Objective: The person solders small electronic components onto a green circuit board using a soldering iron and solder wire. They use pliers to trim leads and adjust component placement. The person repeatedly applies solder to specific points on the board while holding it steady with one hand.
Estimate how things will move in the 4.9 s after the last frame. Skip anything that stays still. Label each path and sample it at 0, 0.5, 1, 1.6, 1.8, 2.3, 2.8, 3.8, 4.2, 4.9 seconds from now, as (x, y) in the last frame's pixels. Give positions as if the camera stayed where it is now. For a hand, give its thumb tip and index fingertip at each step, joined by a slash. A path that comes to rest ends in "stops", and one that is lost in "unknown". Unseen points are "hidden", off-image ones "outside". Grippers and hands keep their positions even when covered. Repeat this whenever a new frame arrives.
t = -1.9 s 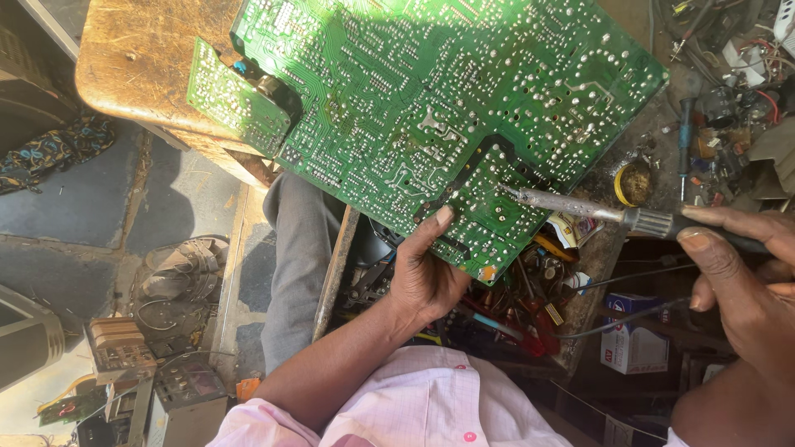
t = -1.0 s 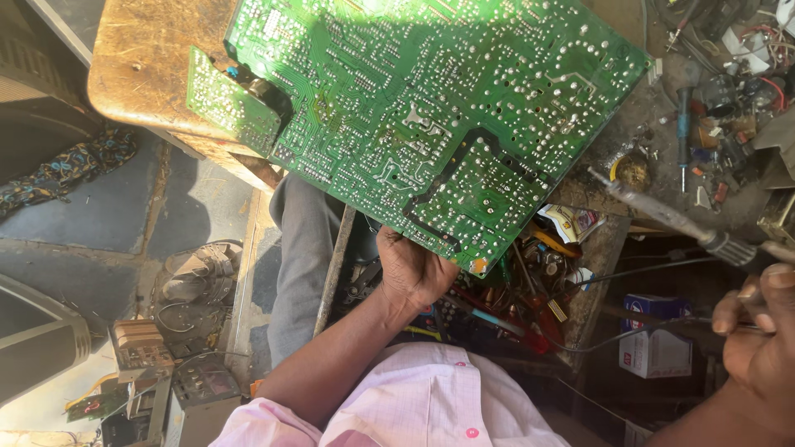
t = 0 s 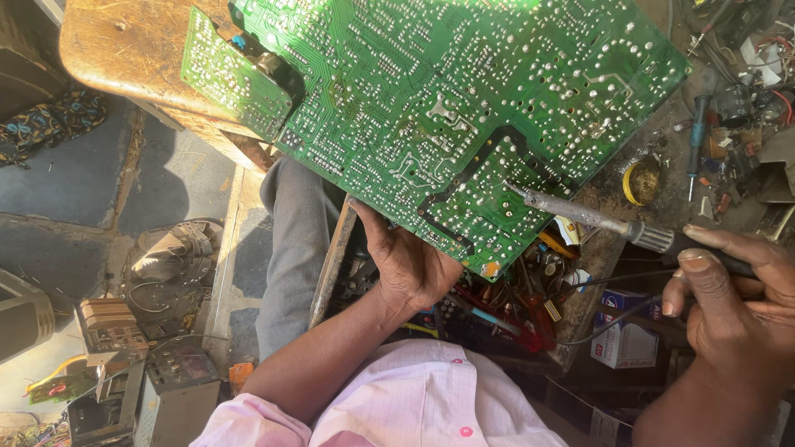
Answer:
large green circuit board: (455, 92) (454, 93) (454, 93) (456, 92) (455, 93) (454, 91) (453, 87) (449, 86) (428, 72) (445, 83)
soldering iron: (643, 233) (644, 234) (647, 229) (643, 222) (640, 222) (637, 229) (639, 231) (675, 247) outside hidden
left hand: (352, 200)/(440, 170) (352, 200)/(439, 170) (352, 201)/(441, 173) (353, 200)/(439, 171) (354, 200)/(438, 171) (355, 199)/(439, 170) (358, 196)/(446, 163) (413, 184)/(466, 180) (425, 183)/(464, 173) (415, 183)/(467, 182)
right hand: (694, 253)/(699, 238) (698, 260)/(707, 237) (699, 244)/(703, 231) (689, 237)/(687, 227) (686, 235)/(684, 226) (682, 243)/(687, 224) (676, 249)/(685, 227) (730, 271)/(717, 263) outside (706, 237)/(744, 229)

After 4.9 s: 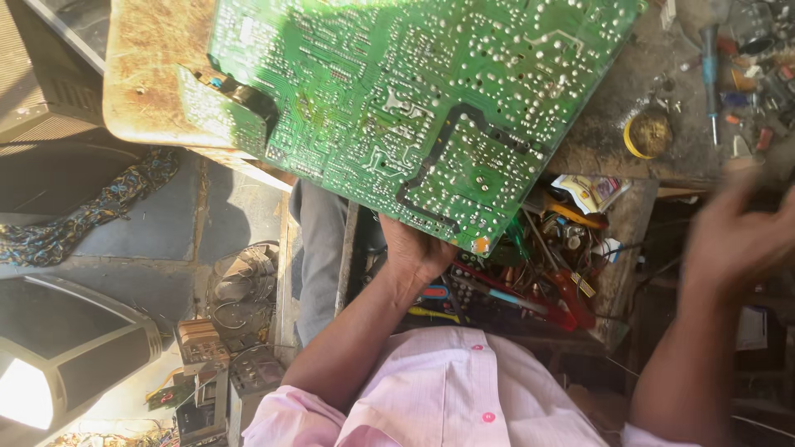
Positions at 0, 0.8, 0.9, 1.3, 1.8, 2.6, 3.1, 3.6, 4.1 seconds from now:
large green circuit board: (407, 77) (420, 54) (412, 48) (410, 23) (421, 25) (425, 73) (430, 67) stops
small black capacitor: hidden hidden hidden (462, 155) (469, 181) (482, 226) (514, 226) (535, 241) (539, 243)
left hand: (393, 174)/(446, 165) (407, 167)/(446, 161) (399, 165)/(443, 170) (445, 172)/(445, 181) (469, 164)/(472, 146) (471, 234)/(488, 223) (499, 233)/(517, 216) (520, 247)/(527, 232) (526, 252)/(532, 232)
right hand: (708, 178)/(751, 162) (505, 217)/(534, 162) (523, 192)/(552, 134) (543, 158)/(576, 105) (531, 171)/(570, 117) (526, 194)/(549, 149) (551, 209)/(563, 177) (550, 245)/(543, 229) (552, 242)/(547, 229)

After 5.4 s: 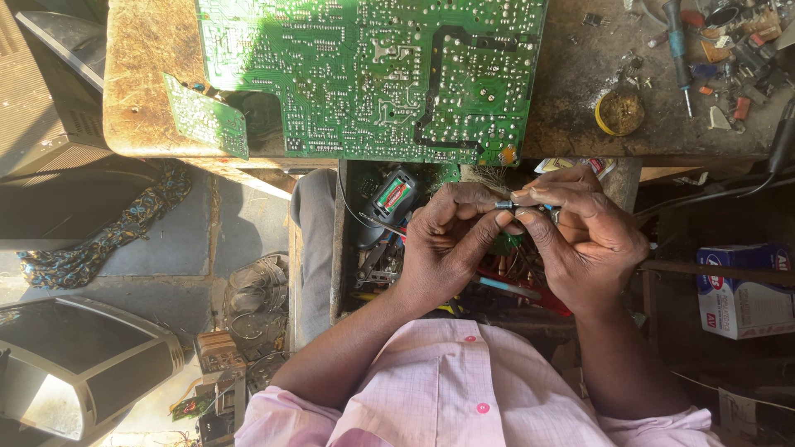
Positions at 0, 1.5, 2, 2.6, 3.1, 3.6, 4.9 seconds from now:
left hand: (499, 220)/(498, 202) (503, 213)/(510, 196) (504, 211)/(515, 202) (503, 214)/(505, 185) (504, 217)/(505, 185) (506, 218)/(505, 186) (490, 205)/(493, 190)
right hand: (522, 213)/(537, 192) (520, 207)/(542, 190) (522, 207)/(546, 189) (527, 208)/(553, 186) (526, 209)/(552, 185) (524, 210)/(549, 185) (514, 212)/(536, 187)

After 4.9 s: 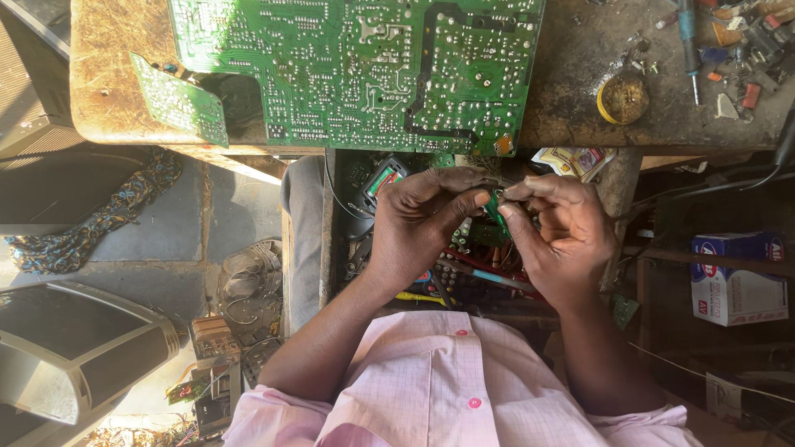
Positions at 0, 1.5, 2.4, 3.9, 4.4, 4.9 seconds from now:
small black capacitor: (492, 192) (502, 204) (474, 185) (502, 193) (498, 193) (495, 198)
blue-handled pliers: (479, 273) hidden (471, 275) (513, 249) stops
left hand: (483, 199)/(486, 184) (493, 205)/(492, 183) (465, 192)/(474, 177) (486, 196)/(499, 182) stops
right hand: (508, 207)/(532, 181) (509, 201)/(514, 197) (492, 289)/(493, 270) (522, 276)/(496, 257) (522, 270)/(494, 250) (524, 268)/(488, 253)

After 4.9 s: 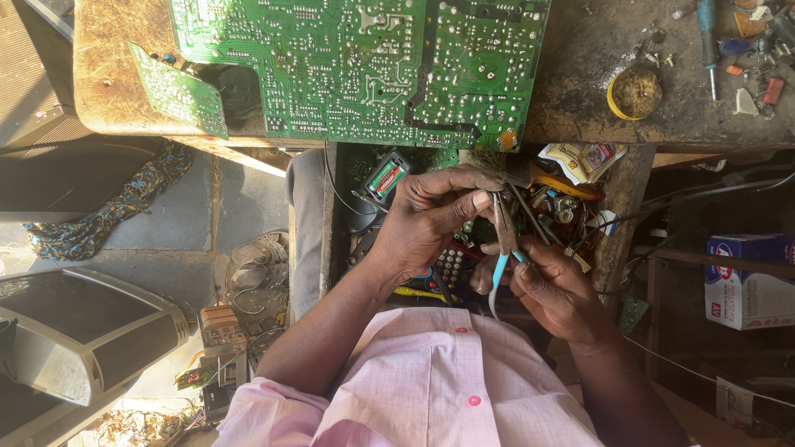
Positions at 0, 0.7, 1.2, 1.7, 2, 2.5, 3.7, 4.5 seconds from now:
left hand: (481, 198)/(496, 188) (483, 202)/(497, 193) (481, 198)/(497, 189) (481, 202)/(497, 191) (481, 207)/(496, 197) (485, 198)/(495, 186) (490, 211)/(498, 204) (484, 203)/(493, 199)
right hand: (524, 267)/(487, 252) (521, 272)/(483, 262) (521, 274)/(482, 260) (525, 272)/(485, 258) (527, 269)/(487, 263) (526, 278)/(488, 267) (526, 271)/(487, 267) (543, 275)/(496, 263)

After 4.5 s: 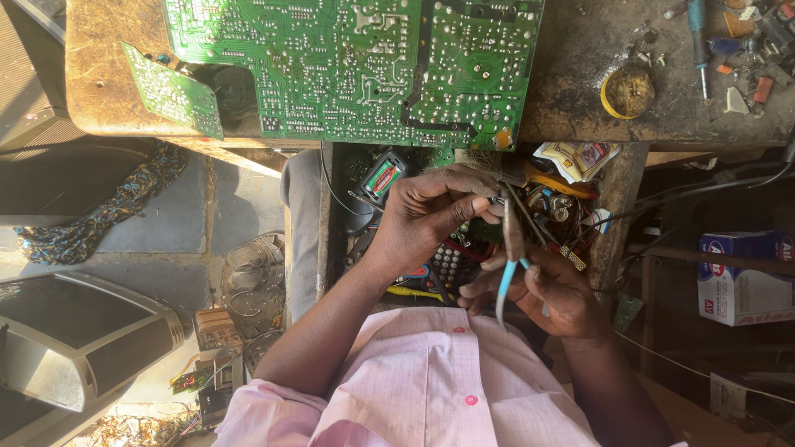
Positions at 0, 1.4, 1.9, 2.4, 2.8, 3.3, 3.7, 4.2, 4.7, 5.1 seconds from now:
soldering iron: hidden outside outside outside outside outside outside (663, 225) (635, 218) (631, 219)
small black capacitor: (496, 201) (524, 170) (526, 169) (527, 168) (518, 170) (493, 186) (479, 177) (500, 179) (504, 187) (505, 190)
blue-handled pliers: (514, 252) (475, 256) stops
round yellow flux tin: (627, 92) (571, 161) (539, 169) (533, 167) (634, 96) stops
left hand: (481, 202)/(490, 197) (510, 181)/(513, 161) (513, 178)/(522, 156) (514, 179)/(523, 156) (511, 181)/(516, 164) (482, 194)/(488, 182) (464, 179)/(473, 162) (484, 181)/(497, 166) (488, 189)/(502, 177) (489, 193)/(503, 179)
right hand: (540, 273)/(493, 262) (551, 178)/(613, 139) (526, 189)/(574, 145) (530, 186)/(583, 144) (681, 109)/(768, 81) outside outside (718, 239)/(708, 234) (686, 228)/(674, 220) (684, 227)/(670, 218)

